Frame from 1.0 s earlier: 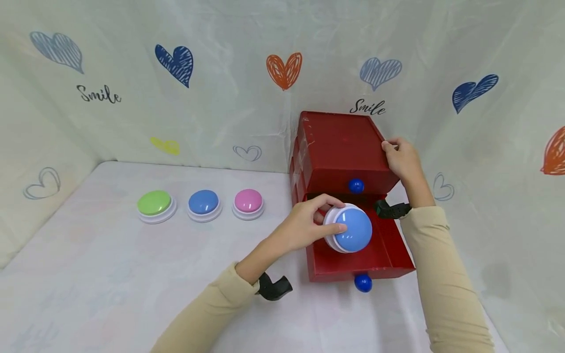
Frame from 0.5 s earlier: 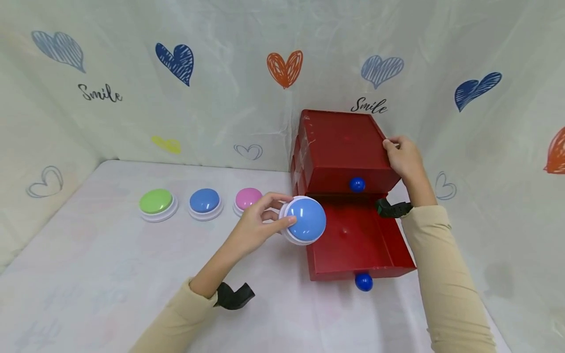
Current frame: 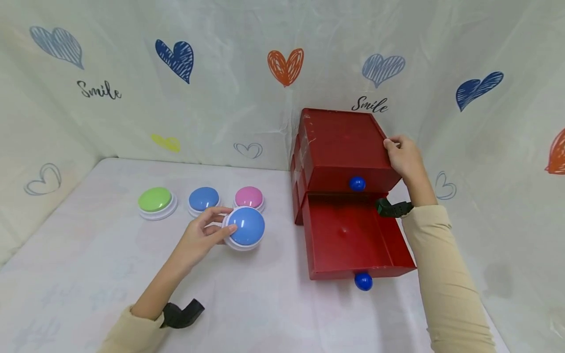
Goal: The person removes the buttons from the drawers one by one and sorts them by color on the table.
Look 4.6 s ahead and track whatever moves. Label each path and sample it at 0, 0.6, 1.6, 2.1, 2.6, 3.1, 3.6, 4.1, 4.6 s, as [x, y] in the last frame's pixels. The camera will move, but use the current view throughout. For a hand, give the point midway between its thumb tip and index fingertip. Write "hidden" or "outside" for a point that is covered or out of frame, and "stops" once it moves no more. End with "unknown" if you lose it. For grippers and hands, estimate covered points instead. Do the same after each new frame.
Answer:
blue button with white base: [245, 227] [206, 236] [197, 241] stops
left hand: [230, 221] [191, 228] [181, 235] [179, 237] [176, 239] [198, 239] [274, 273] [328, 299] [360, 303]

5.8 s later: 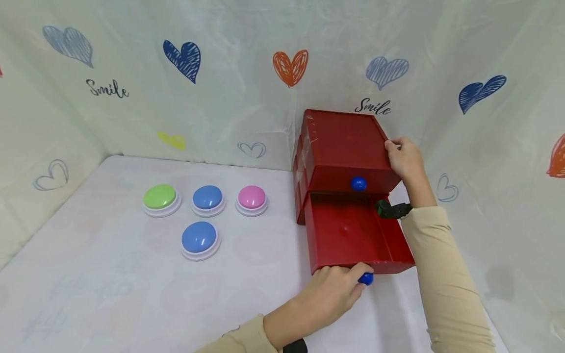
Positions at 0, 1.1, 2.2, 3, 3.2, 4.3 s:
red drawer with blue knob: [357, 236] [352, 224] [349, 217] [344, 208] [343, 206] [347, 204]
left hand: [368, 284] [362, 252] [356, 237] [350, 217] [349, 213] [346, 208]

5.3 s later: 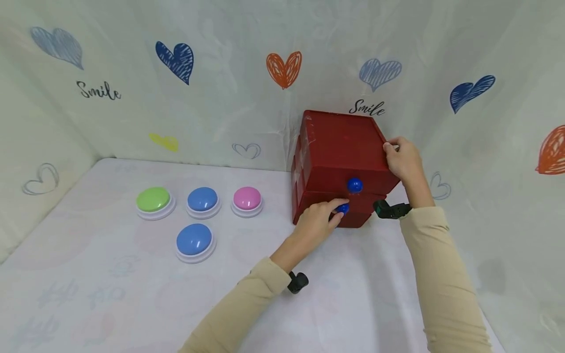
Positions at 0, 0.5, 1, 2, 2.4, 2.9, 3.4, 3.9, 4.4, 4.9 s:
red drawer with blue knob: [343, 221] [335, 220] [335, 220] [335, 222] [335, 227] [334, 233] [334, 236] [334, 238] [335, 239] [338, 245]
left hand: [344, 208] [329, 224] [333, 227] [334, 229] [335, 237] [336, 249] [337, 258] [338, 265] [341, 279] [344, 293]

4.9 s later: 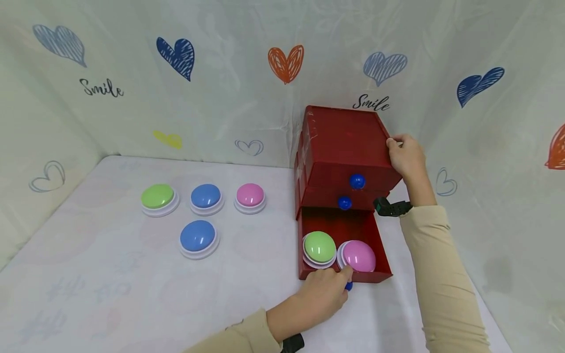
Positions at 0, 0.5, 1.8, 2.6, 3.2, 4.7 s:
green button with white base: [319, 249] [319, 249] [319, 249] [319, 249] [326, 257] [326, 260]
left hand: [347, 290] [349, 298] [350, 282] [338, 261] [325, 259] [326, 265]

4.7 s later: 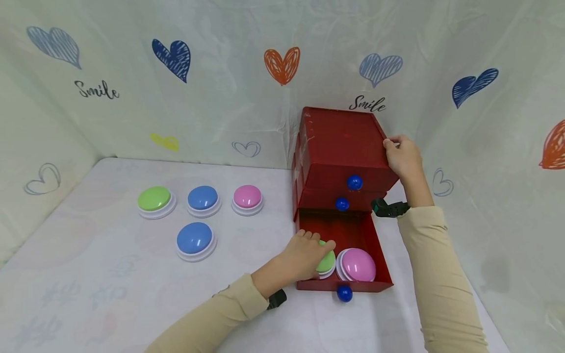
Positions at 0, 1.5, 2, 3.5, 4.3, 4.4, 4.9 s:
green button with white base: [322, 261] [238, 236] [175, 228] [141, 237] stops
left hand: [323, 266] [238, 242] [174, 232] [140, 240] [141, 238] [140, 238] [154, 227]

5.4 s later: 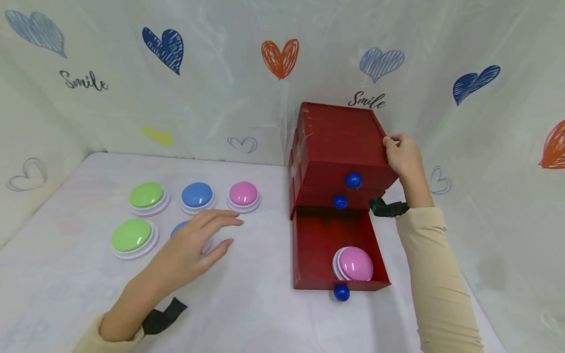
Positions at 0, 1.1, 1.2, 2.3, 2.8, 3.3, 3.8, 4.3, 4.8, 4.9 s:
pink button with white base: [353, 264] [353, 264] [353, 264] [355, 263] [355, 264] [355, 264] [355, 264] [351, 258] [339, 246] [335, 244]
left hand: [232, 234] [332, 241] [337, 244] [354, 274] [355, 275] [355, 276] [356, 276] [353, 267] [340, 255] [336, 253]

